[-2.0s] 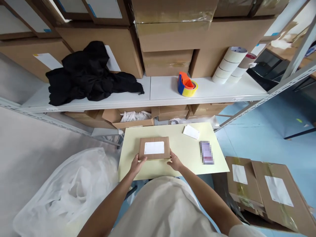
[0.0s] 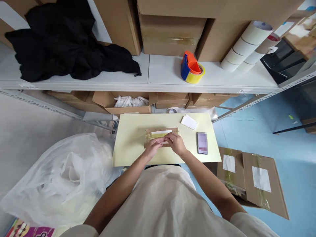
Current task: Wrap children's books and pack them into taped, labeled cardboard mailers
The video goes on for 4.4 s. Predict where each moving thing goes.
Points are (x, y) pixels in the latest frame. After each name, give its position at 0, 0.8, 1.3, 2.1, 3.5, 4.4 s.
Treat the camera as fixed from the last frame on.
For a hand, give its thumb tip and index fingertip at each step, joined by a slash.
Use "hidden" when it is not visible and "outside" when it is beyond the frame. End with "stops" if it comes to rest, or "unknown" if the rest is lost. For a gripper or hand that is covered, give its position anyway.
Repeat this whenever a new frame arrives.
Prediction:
left hand: (163, 145)/(167, 138) (162, 145)/(169, 139) (162, 146)/(169, 139) (157, 142)/(165, 136) (155, 138)/(168, 135) (154, 138)/(168, 133)
right hand: (166, 138)/(164, 139) (169, 139)/(166, 138) (168, 141)/(167, 141) (176, 140)/(176, 142) (172, 138)/(170, 139) (174, 139)/(172, 137)

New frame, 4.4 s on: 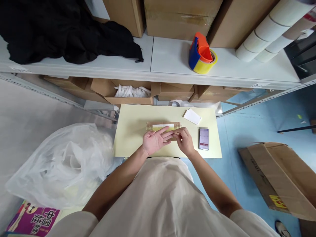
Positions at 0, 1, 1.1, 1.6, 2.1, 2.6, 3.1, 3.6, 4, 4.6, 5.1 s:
white adhesive label: (192, 117) (192, 117) (192, 117) (192, 117) (192, 117) (192, 117) (192, 117) (191, 119) (186, 120) (187, 122) (187, 123)
left hand: (155, 132)/(170, 127) (156, 135)/(167, 127) (155, 134)/(165, 125) (157, 134)/(167, 126) (158, 136)/(173, 134) (168, 143)/(165, 128) (181, 128)/(179, 122) (191, 115)/(185, 112) (193, 111)/(194, 111) (197, 115)/(197, 118) (195, 115)/(193, 119)
right hand: (176, 135)/(174, 132) (172, 140)/(169, 140) (170, 144)/(171, 145) (176, 142)/(176, 143) (171, 138)/(169, 138) (182, 133)/(181, 129) (191, 123)/(189, 117) (194, 122)/(191, 122) (197, 119)/(195, 116) (198, 118)/(195, 120) (198, 118)/(196, 120)

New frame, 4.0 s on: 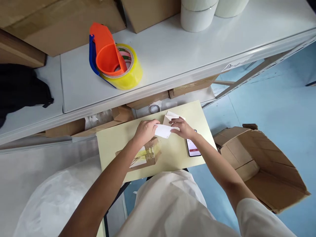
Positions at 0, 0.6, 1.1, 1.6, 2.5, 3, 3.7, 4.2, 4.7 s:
white adhesive label: (164, 131) (165, 133) (167, 133) (169, 132) (155, 128) (151, 147) (126, 176) (126, 182) (122, 191)
left hand: (159, 127)/(162, 126) (168, 128)/(168, 132) (166, 128)/(167, 131) (170, 127)/(169, 131) (157, 118)/(158, 119) (133, 164)/(134, 152) outside/(90, 222) outside/(92, 227) (83, 236)/(94, 228)
right hand: (171, 132)/(169, 127) (171, 129)/(171, 131) (171, 130)/(171, 132) (173, 131)/(170, 131) (183, 129)/(178, 129) (153, 153)/(155, 138) (100, 228)/(87, 227) (99, 236)/(84, 235) outside/(85, 233)

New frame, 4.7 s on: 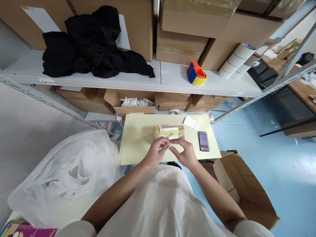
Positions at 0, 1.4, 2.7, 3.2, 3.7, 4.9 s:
white adhesive label: (169, 145) (180, 135) (174, 139) (170, 134) (170, 133) (176, 136)
left hand: (169, 143)/(169, 146) (134, 98)/(136, 96) (165, 138)/(164, 141) (161, 134)/(161, 135) (170, 139)/(169, 130) (163, 135)/(160, 133)
right hand: (170, 147)/(169, 143) (185, 138)/(185, 141) (185, 136)/(185, 140) (178, 132)/(179, 134) (172, 138)/(171, 129) (191, 140)/(189, 139)

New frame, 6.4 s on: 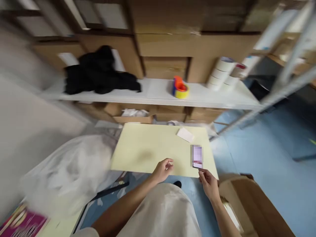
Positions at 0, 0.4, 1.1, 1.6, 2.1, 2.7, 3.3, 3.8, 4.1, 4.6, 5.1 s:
blue and yellow children's book: hidden outside outside outside outside outside (104, 206) (145, 166) (146, 158) (151, 153) (150, 144)
left hand: (175, 167)/(176, 164) (107, 183)/(110, 180) outside unknown
right hand: (201, 174)/(200, 175) (119, 173)/(121, 169) (63, 225)/(62, 229) outside outside outside (111, 184)/(114, 186) (154, 152)/(154, 154) (157, 145)/(156, 146) (156, 140)/(153, 137) (158, 135)/(159, 137)

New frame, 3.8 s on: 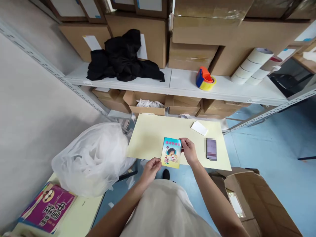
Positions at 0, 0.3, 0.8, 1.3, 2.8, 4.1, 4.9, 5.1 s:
blue and yellow children's book: (171, 153) (172, 146) (176, 141) (174, 132) (175, 136) (182, 142) (174, 133) (174, 134)
left hand: (163, 162)/(162, 164) (163, 152)/(163, 154) (166, 143)/(168, 144) (161, 136)/(167, 137) (167, 144)/(166, 144) (172, 145)/(173, 146) (165, 140)/(165, 139) (166, 140)/(168, 141)
right hand: (182, 139)/(179, 142) (183, 133)/(181, 134) (181, 129)/(176, 126) (183, 124)/(183, 126) (182, 129)/(183, 130) (183, 122)/(176, 126) (182, 126)/(181, 126) (177, 129)/(175, 127)

